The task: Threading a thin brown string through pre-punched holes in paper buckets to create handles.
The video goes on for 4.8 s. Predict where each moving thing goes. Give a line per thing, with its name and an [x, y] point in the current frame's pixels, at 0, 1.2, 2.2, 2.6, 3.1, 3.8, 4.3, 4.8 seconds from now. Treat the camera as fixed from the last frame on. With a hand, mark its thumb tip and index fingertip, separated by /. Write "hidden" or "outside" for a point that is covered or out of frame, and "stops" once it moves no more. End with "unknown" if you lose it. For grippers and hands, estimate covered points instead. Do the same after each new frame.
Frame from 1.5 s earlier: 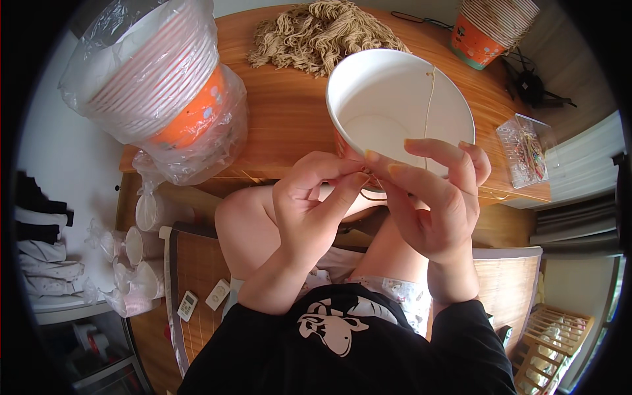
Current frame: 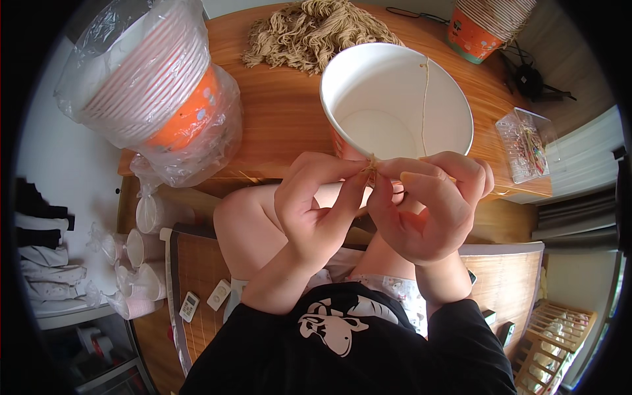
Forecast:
thin brown string: [424, 143] [425, 144] [426, 147] [428, 151] [429, 152] stops
left hand: [359, 178]/[356, 167] [364, 177]/[362, 168] [362, 178]/[363, 171] [361, 179]/[366, 171] [363, 182]/[367, 176] [365, 182]/[366, 176] [364, 175]/[365, 172] [366, 173]/[370, 168]
right hand: [381, 185]/[392, 174] [389, 176]/[402, 187] [386, 192]/[396, 176] [390, 196]/[401, 180] [390, 195]/[399, 180] [386, 193]/[398, 176] [385, 192]/[391, 189] [409, 184]/[422, 207]

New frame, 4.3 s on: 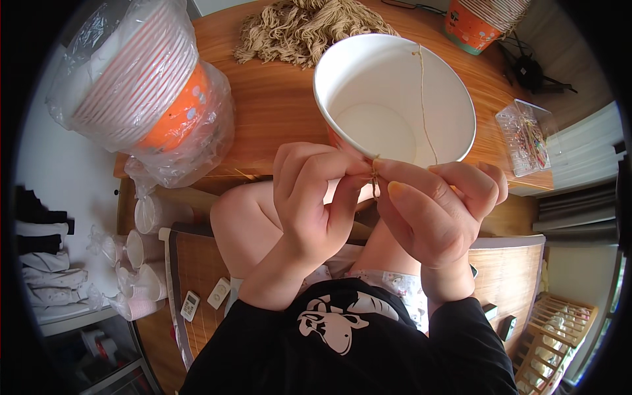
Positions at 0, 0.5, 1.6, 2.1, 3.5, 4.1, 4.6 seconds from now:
left hand: [358, 170]/[359, 168] [361, 169]/[364, 163] [370, 172]/[375, 169] [376, 173]/[383, 172] [382, 186]/[383, 168] [379, 182]/[381, 175] [381, 182]/[382, 180]
right hand: [380, 189]/[386, 186] [406, 179]/[420, 204] [401, 185]/[407, 182] [398, 179]/[416, 168] [402, 191]/[420, 191] stops

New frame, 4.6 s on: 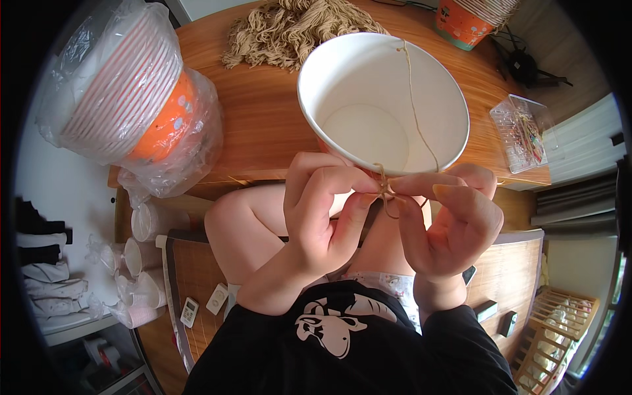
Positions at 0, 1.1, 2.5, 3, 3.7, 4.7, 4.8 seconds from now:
thin brown string: [433, 153] [442, 148] [444, 145] [445, 145] [440, 147] [436, 152] [436, 152]
left hand: [370, 187]/[370, 187] [377, 186]/[387, 177] [383, 190]/[384, 186] [381, 189]/[380, 183] [382, 192]/[381, 184] [378, 193]/[381, 189] [377, 193]/[381, 187]
right hand: [392, 198]/[408, 195] [405, 198]/[429, 188] [399, 191]/[444, 181] [400, 195]/[433, 177] [400, 194]/[422, 200] [401, 207]/[414, 201] [401, 207]/[414, 204]

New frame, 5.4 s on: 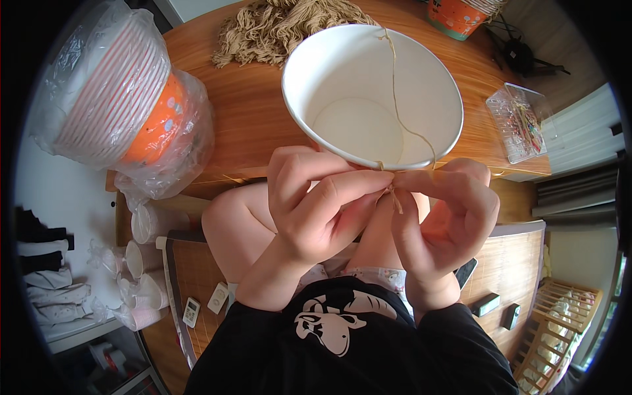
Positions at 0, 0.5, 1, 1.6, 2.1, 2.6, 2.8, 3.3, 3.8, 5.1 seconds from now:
left hand: [373, 181]/[382, 172] [366, 180]/[372, 175] [368, 183]/[369, 178] [367, 180]/[368, 178] [373, 183]/[376, 177] [368, 180]/[381, 185] [368, 181]/[382, 185] [377, 188]/[387, 184] [371, 184]/[384, 183] [357, 182]/[374, 183]
right hand: [398, 193]/[419, 179] [396, 197]/[426, 176] [396, 189]/[419, 178] [403, 185]/[434, 177] [394, 196]/[400, 190] [393, 198]/[412, 206] [398, 196]/[426, 197] [405, 194]/[452, 181] [415, 192]/[465, 194] [394, 195]/[441, 179]

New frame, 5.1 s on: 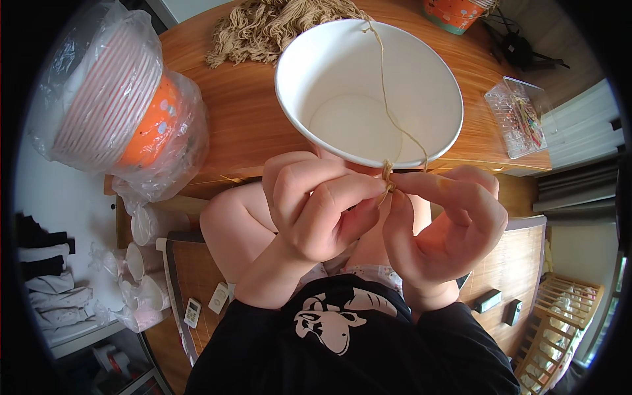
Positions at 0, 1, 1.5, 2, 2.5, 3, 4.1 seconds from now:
left hand: [351, 181]/[368, 182] [363, 182]/[372, 180] [354, 182]/[368, 181] [353, 181]/[368, 181] [366, 181]/[370, 180] [365, 183]/[369, 182] [384, 209]/[378, 185]
right hand: [389, 194]/[436, 177] [393, 199]/[424, 186] [401, 195]/[441, 180] [397, 195]/[435, 175] [407, 201]/[468, 183] [404, 202]/[442, 199] [391, 206]/[427, 190]

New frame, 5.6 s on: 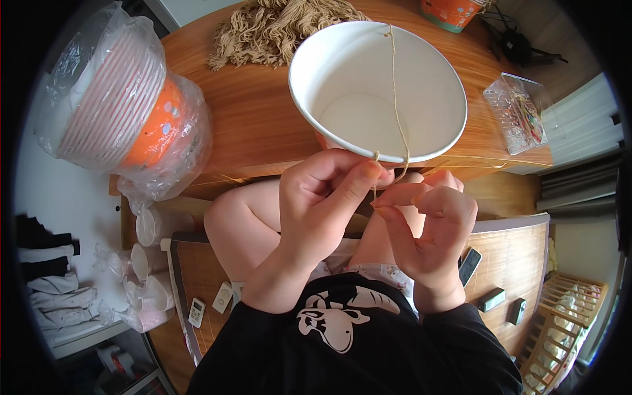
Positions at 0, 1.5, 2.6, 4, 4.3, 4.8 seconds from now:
orange and white paper bucket: [377, 95] [381, 97] [369, 116] [317, 138] hidden hidden
thin brown string: [406, 146] [411, 145] [454, 105] [422, 93] hidden hidden
left hand: [371, 171]/[379, 167] [360, 176]/[365, 183] [277, 146]/[288, 151] [279, 248]/[270, 253] unknown
right hand: [383, 207]/[410, 193] [389, 233]/[402, 238] [442, 178]/[456, 156] [367, 228]/[370, 216] unknown

